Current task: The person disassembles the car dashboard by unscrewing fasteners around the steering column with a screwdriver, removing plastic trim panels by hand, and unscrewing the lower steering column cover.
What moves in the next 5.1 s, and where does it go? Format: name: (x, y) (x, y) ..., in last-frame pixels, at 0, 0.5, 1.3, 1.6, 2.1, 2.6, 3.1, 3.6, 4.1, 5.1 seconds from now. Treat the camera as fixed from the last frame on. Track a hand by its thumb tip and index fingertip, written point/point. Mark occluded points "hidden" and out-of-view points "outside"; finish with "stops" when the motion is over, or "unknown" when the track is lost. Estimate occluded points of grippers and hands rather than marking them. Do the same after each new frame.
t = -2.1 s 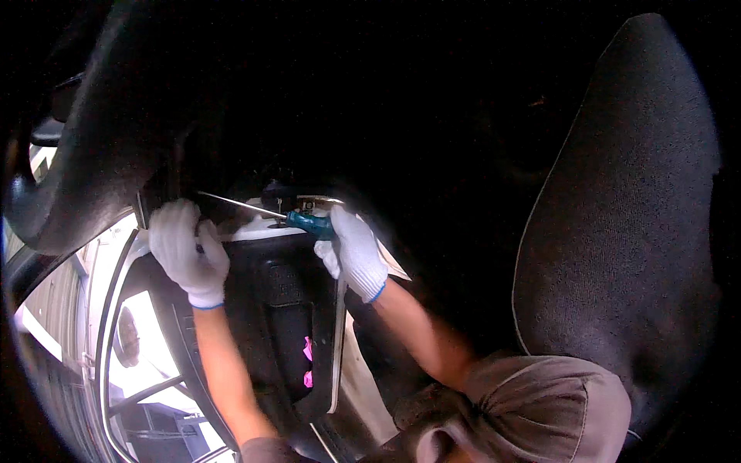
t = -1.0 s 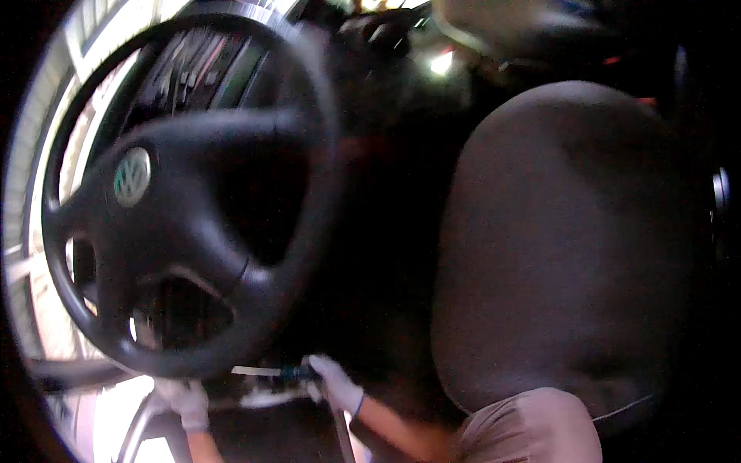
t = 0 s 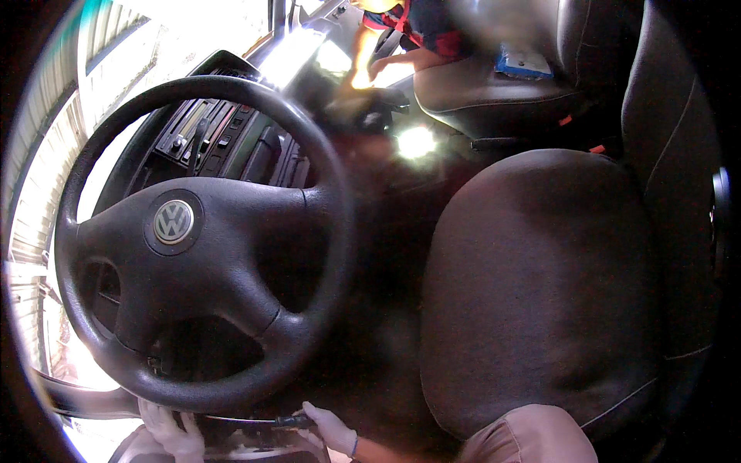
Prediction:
teal-handled screwdriver: (281, 421) (280, 425) (307, 412) (298, 408) (297, 406) (293, 404) (285, 413) stops
left hand: (179, 413)/(160, 395) (176, 419)/(154, 398) (183, 387)/(168, 365) (175, 384)/(161, 363) (177, 384)/(162, 362) (184, 389)/(169, 367) (202, 407)/(200, 390) (192, 390)/(186, 382) stops
right hand: (304, 414)/(294, 417) (305, 415)/(294, 420) (333, 397)/(321, 404) (330, 392)/(316, 399) (324, 397)/(310, 399) (324, 387)/(311, 392) (311, 400)/(299, 408) (314, 397)/(303, 402) (311, 407)/(302, 404) (312, 404)/(306, 403)

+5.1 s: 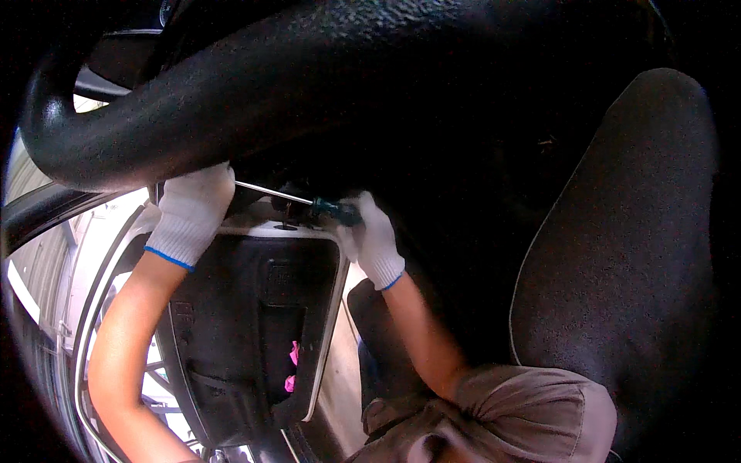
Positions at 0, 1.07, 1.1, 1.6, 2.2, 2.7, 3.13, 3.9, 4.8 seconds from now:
left hand: (218, 172)/(214, 161) (243, 225)/(240, 210) (251, 238)/(246, 226) (244, 225)/(237, 217) (279, 264)/(266, 261) (285, 261)/(273, 255) (213, 197)/(232, 166) (212, 183)/(214, 180) (212, 177)/(208, 179)
right hand: (353, 206)/(347, 201) (357, 205)/(345, 203) (354, 204)/(340, 205) (353, 203)/(343, 201) (349, 206)/(346, 200) (352, 202)/(345, 200) (365, 195)/(354, 190) (356, 202)/(359, 190) (369, 192)/(366, 189)

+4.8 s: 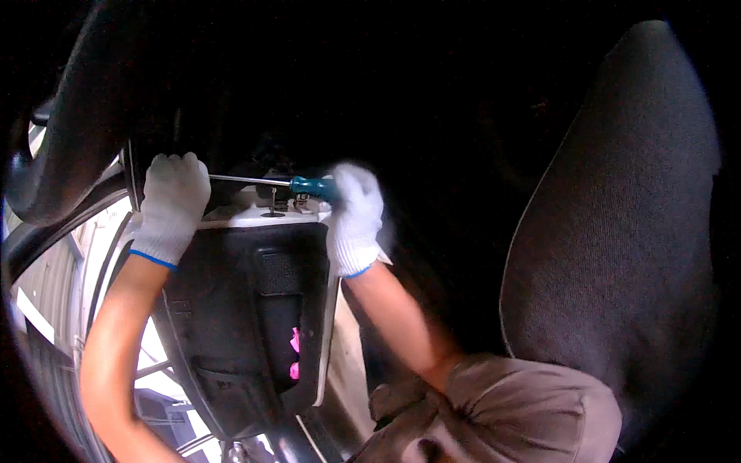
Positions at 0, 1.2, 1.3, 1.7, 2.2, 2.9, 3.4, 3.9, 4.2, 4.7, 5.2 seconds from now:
teal-handled screwdriver: (296, 184) (301, 118) (307, 112) (326, 105) (323, 112) (301, 114) (295, 119) (296, 122) (301, 122) (296, 120) (304, 119)
left hand: (192, 175)/(189, 178) (196, 167)/(188, 164) (197, 168)/(187, 161) (199, 168)/(192, 160) (171, 170)/(172, 157) (184, 177)/(196, 160) (187, 161)/(196, 140) (191, 172)/(197, 160) (189, 181)/(194, 174) (195, 173)/(192, 163) (196, 174)/(199, 168)
right hand: (346, 173)/(344, 170) (366, 120)/(362, 118) (373, 116)/(368, 113) (380, 113)/(371, 110) (362, 110)/(353, 109) (360, 120)/(351, 120) (357, 125)/(348, 125) (354, 124)/(349, 123) (356, 125)/(349, 124) stops

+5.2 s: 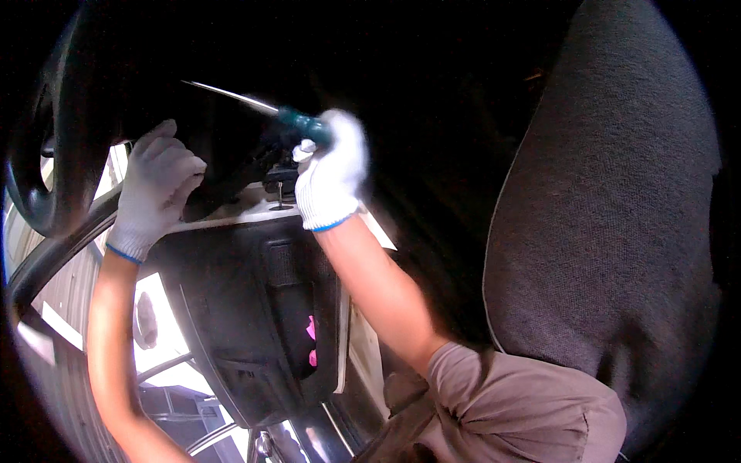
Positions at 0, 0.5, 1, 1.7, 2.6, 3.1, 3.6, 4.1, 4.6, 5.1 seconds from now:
teal-handled screwdriver: (286, 116) (282, 123) (287, 176) (285, 181) (291, 189) (319, 201) (306, 189) (285, 162) (257, 162) (252, 167)
left hand: (192, 179)/(194, 173) (135, 187)/(140, 176) (183, 224)/(183, 203) (199, 222)/(188, 183) (382, 168)/(390, 148) (447, 154)/(437, 140) (362, 164)/(350, 142) (208, 198)/(178, 207) (193, 189)/(173, 187) (191, 196)/(175, 191)
right hand: (340, 114)/(332, 116) (333, 122)/(327, 120) (324, 164)/(321, 163) (313, 169)/(310, 171) (322, 174)/(317, 180) (341, 183)/(337, 187) (351, 185)/(346, 188) (322, 143)/(323, 145) (293, 137)/(302, 133) (288, 135)/(297, 130)

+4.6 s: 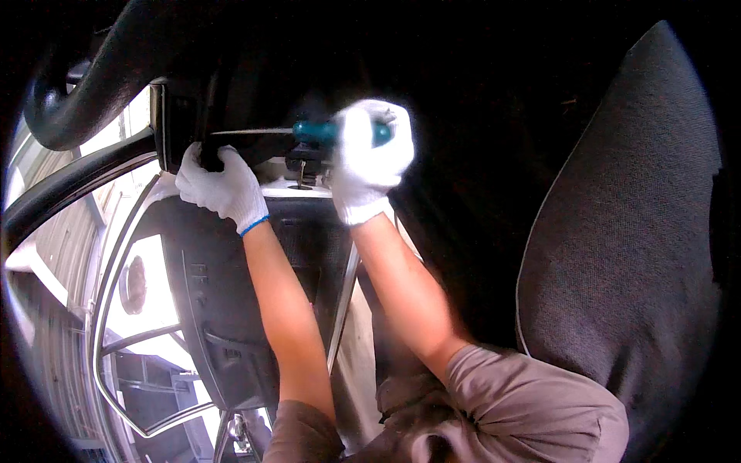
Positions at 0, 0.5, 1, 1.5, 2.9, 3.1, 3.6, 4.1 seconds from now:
teal-handled screwdriver: (302, 131) (297, 135) (331, 113) (359, 48) (356, 40) (356, 41) (357, 38) (359, 34)
left hand: (219, 152)/(197, 147) (215, 159)/(198, 151) (210, 158)/(199, 147) (211, 155)/(196, 141) outside/(298, 3) outside/(299, 2) outside outside
right hand: (347, 112)/(356, 110) (343, 109)/(353, 105) (394, 93)/(387, 97) (420, 67)/(410, 68) (414, 51)/(405, 52) (411, 48)/(405, 53) (415, 47)/(407, 52) (426, 41)/(417, 44)

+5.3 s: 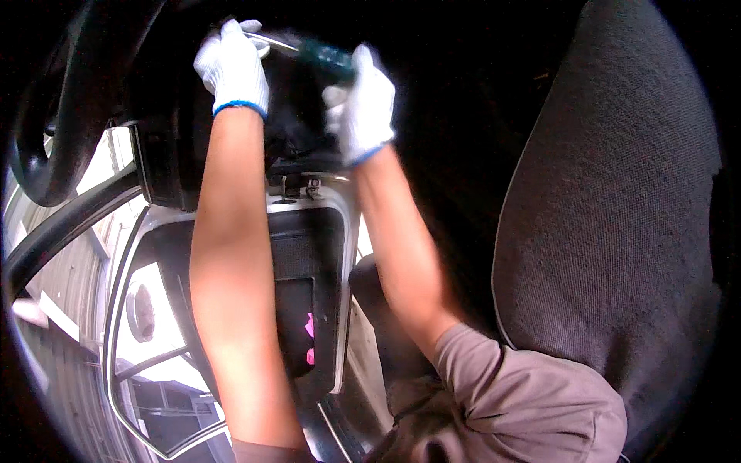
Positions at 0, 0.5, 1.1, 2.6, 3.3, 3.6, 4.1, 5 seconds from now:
teal-handled screwdriver: (308, 52) (314, 43) (297, 64) (300, 64) (313, 53) (338, 61) (322, 53) (311, 53)
left hand: (230, 21)/(251, 23) (231, 15)/(252, 16) (229, 28)/(249, 30) (223, 30)/(241, 31) (328, 44)/(327, 59) (338, 40)/(332, 68) (311, 33)/(312, 46) (284, 31)/(298, 41)
right hand: (366, 46)/(343, 64) (361, 43)/(350, 50) (351, 58)/(340, 67) (354, 54)/(342, 64) (354, 54)/(358, 53) (386, 47)/(359, 62) (379, 50)/(363, 59) (364, 45)/(351, 58)

